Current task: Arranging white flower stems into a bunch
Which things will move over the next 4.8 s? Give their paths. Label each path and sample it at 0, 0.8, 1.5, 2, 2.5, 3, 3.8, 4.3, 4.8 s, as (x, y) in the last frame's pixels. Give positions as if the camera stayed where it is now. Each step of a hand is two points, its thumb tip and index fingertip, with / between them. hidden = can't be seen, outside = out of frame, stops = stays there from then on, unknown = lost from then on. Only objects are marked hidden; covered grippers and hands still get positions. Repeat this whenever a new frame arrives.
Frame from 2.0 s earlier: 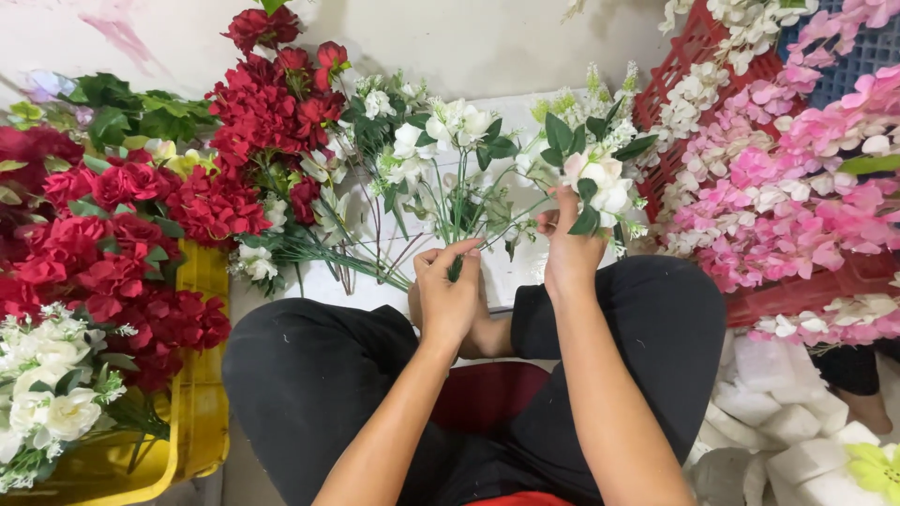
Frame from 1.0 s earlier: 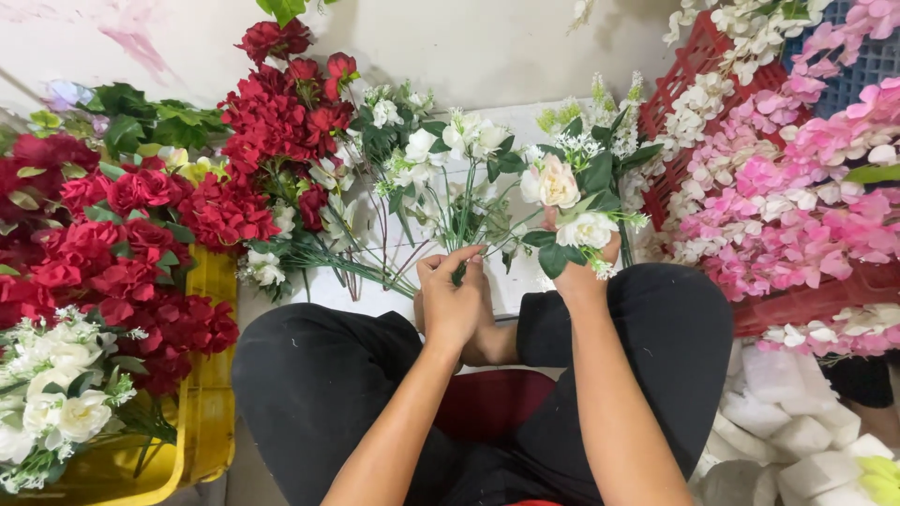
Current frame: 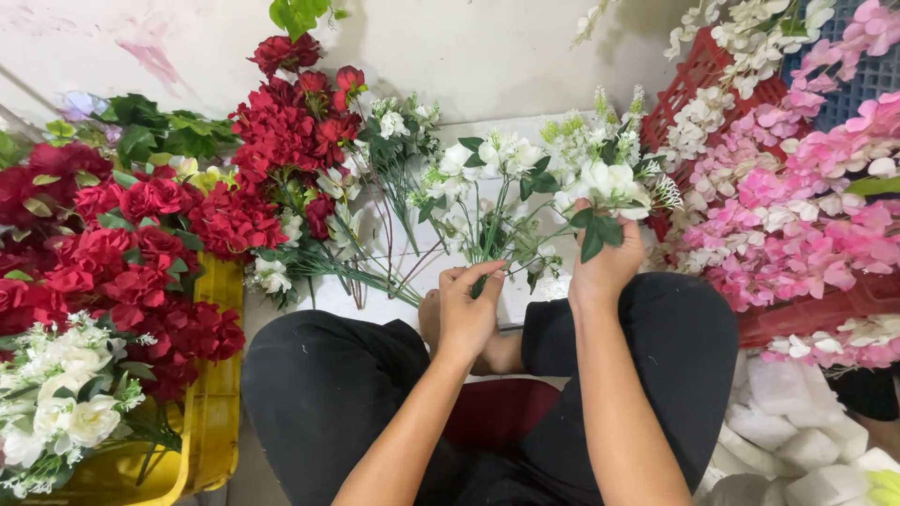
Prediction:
right hand: (581, 200)/(603, 216) (569, 214)/(580, 221) (574, 215)/(580, 211) (582, 206)/(606, 203) (572, 207)/(584, 216) (578, 216)/(571, 216) (580, 221)/(580, 224) (598, 224)/(572, 222) (568, 208)/(573, 220)

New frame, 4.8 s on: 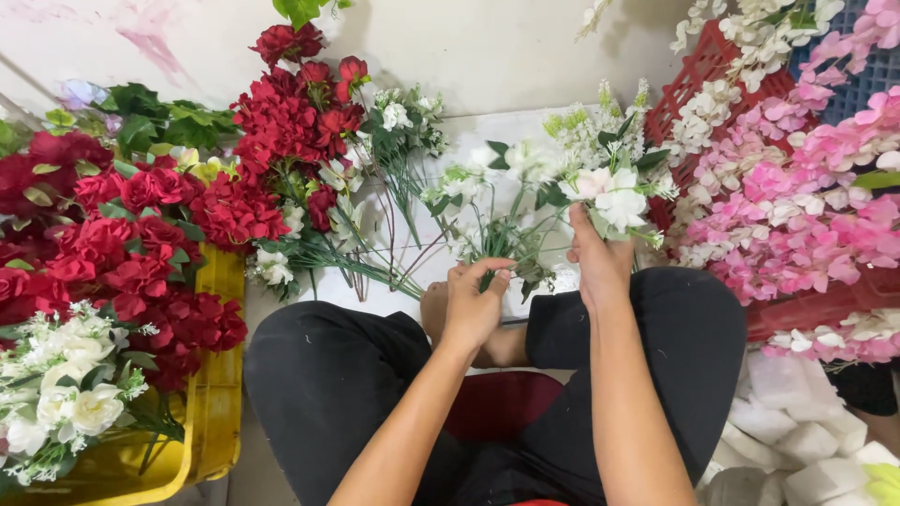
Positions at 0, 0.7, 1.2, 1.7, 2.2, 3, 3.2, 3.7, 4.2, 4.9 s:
white artificial rose bunch: (534, 205) (533, 205) (542, 211) (535, 208) (521, 200) (495, 187) (493, 182) (498, 181) (505, 178) (501, 165)
left hand: (506, 276)/(513, 264) (502, 277)/(509, 264) (508, 284)/(518, 273) (496, 278)/(507, 266) (492, 271)/(497, 262) (484, 263)/(489, 259) (489, 266)/(493, 262) (479, 256)/(483, 260) (486, 256)/(482, 265) (488, 262)/(492, 238)
right hand: (573, 203)/(578, 215) (603, 214)/(579, 227) (601, 227)/(594, 237) (582, 211)/(574, 200) (571, 232)/(561, 230) (554, 217)/(542, 224) (575, 197)/(544, 198) (536, 220)/(510, 243) (523, 214)/(520, 203) (544, 212)/(539, 210)

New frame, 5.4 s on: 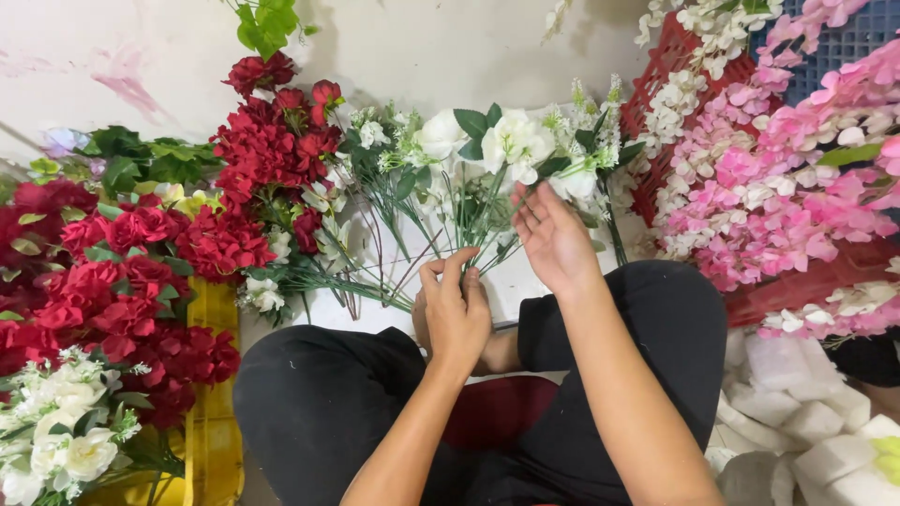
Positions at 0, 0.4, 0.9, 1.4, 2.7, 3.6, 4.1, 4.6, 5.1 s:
white artificial rose bunch: (492, 176) (505, 179) (474, 176) (458, 178) (493, 189) (487, 198) (498, 203) (508, 208) (489, 196)
left hand: (472, 275)/(480, 255) (480, 277)/(490, 258) (464, 271)/(472, 255) (447, 271)/(453, 256) (468, 279)/(478, 268) (462, 277)/(470, 264) (468, 284)/(479, 273) (474, 283)/(486, 269) (463, 276)/(471, 262)
right hand: (546, 184)/(536, 185) (555, 186)/(548, 188) (564, 184)/(561, 191) (527, 218)/(533, 197) (536, 188)/(572, 188) (537, 221)/(542, 186) (550, 236)/(566, 206) (559, 220)/(565, 206) (546, 220)/(532, 204)

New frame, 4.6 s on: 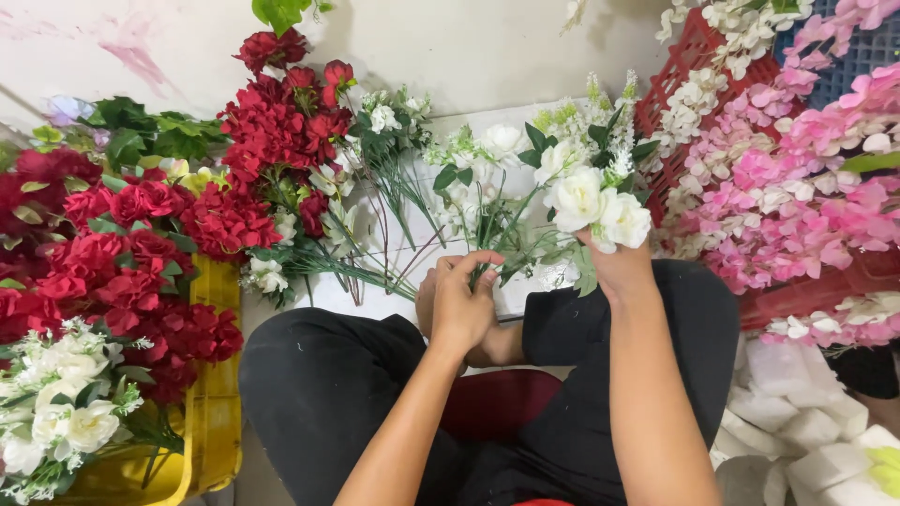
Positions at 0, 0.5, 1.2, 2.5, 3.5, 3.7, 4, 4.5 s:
white artificial rose bunch: (529, 200) (511, 186) (515, 195) (523, 200) (510, 193) (512, 197) (508, 194) (491, 182)
left hand: (490, 274)/(503, 260) (478, 266)/(488, 253) (483, 270)/(491, 253) (499, 271)/(504, 265) (485, 266)/(494, 260) (489, 270)/(498, 264) (478, 268)/(489, 263) (475, 265)/(479, 259)
right hand: (580, 215)/(586, 200) (569, 213)/(556, 196) (600, 205)/(568, 196) (577, 198)/(582, 190) (584, 212)/(541, 185) (524, 240)/(531, 197) (508, 236)/(525, 207) (523, 227)/(514, 186)

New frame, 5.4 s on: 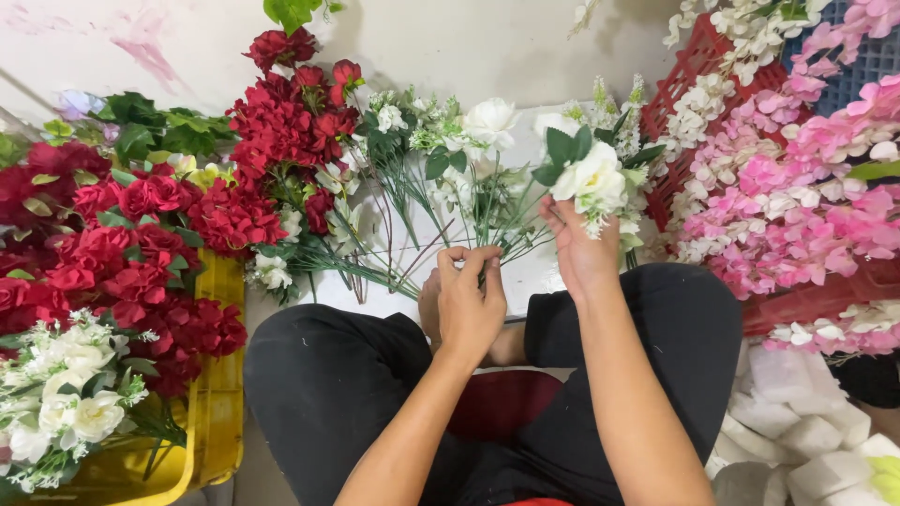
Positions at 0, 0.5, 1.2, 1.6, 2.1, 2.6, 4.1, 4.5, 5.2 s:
white artificial rose bunch: (517, 183) (532, 186) (525, 182) (531, 188) (522, 185) (522, 182) (515, 188) (474, 175) (511, 187)
left hand: (493, 266)/(500, 256) (506, 278)/(525, 241) (512, 278)/(500, 259) (502, 273)/(492, 255) (498, 274)/(494, 260) (499, 274)/(493, 256) (495, 273)/(488, 257) (478, 271)/(465, 233) (498, 282)/(498, 249)
right hand: (557, 201)/(568, 189) (582, 183)/(568, 175) (578, 171)/(564, 179) (578, 175)/(549, 169) (572, 199)/(569, 184) (554, 192)/(530, 171) (538, 200)/(513, 198) (497, 219)/(499, 211) (560, 175)/(546, 168)

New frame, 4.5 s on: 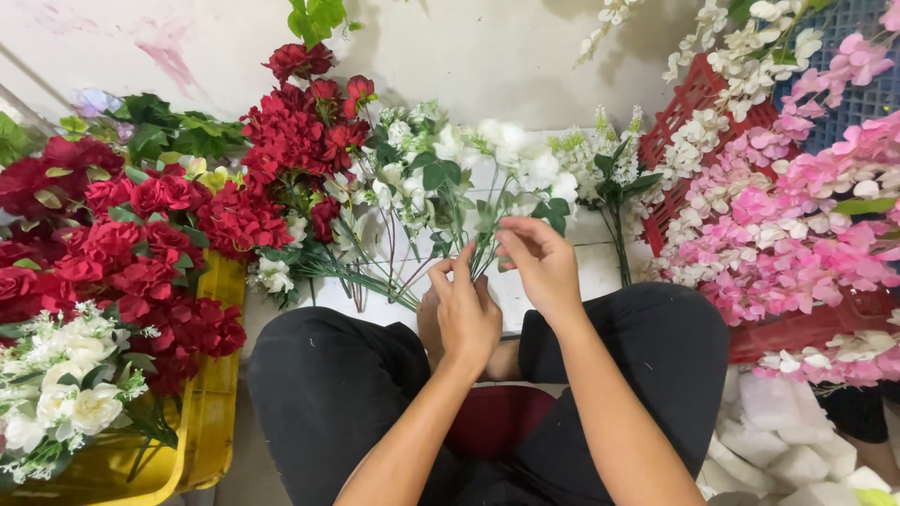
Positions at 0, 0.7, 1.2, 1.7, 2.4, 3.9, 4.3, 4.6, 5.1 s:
white artificial rose bunch: (485, 191) (519, 204) (526, 211) (530, 212) (524, 209) (538, 207) (537, 213) (536, 211) (529, 211)
left hand: (484, 283)/(473, 246) (502, 295)/(504, 263) (501, 297)/(506, 268) (506, 298)/(503, 269) (504, 296)/(504, 266) (506, 298)/(516, 270) (504, 299)/(504, 260) (500, 298)/(504, 263) (496, 298)/(499, 265)
right hand: (505, 234)/(507, 227) (566, 196)/(553, 189) (555, 199)/(544, 193) (563, 199)/(545, 207) (537, 207)/(544, 200) (562, 221)/(560, 194) (545, 202)/(550, 206) (551, 191)/(539, 216) (586, 209)/(547, 183)

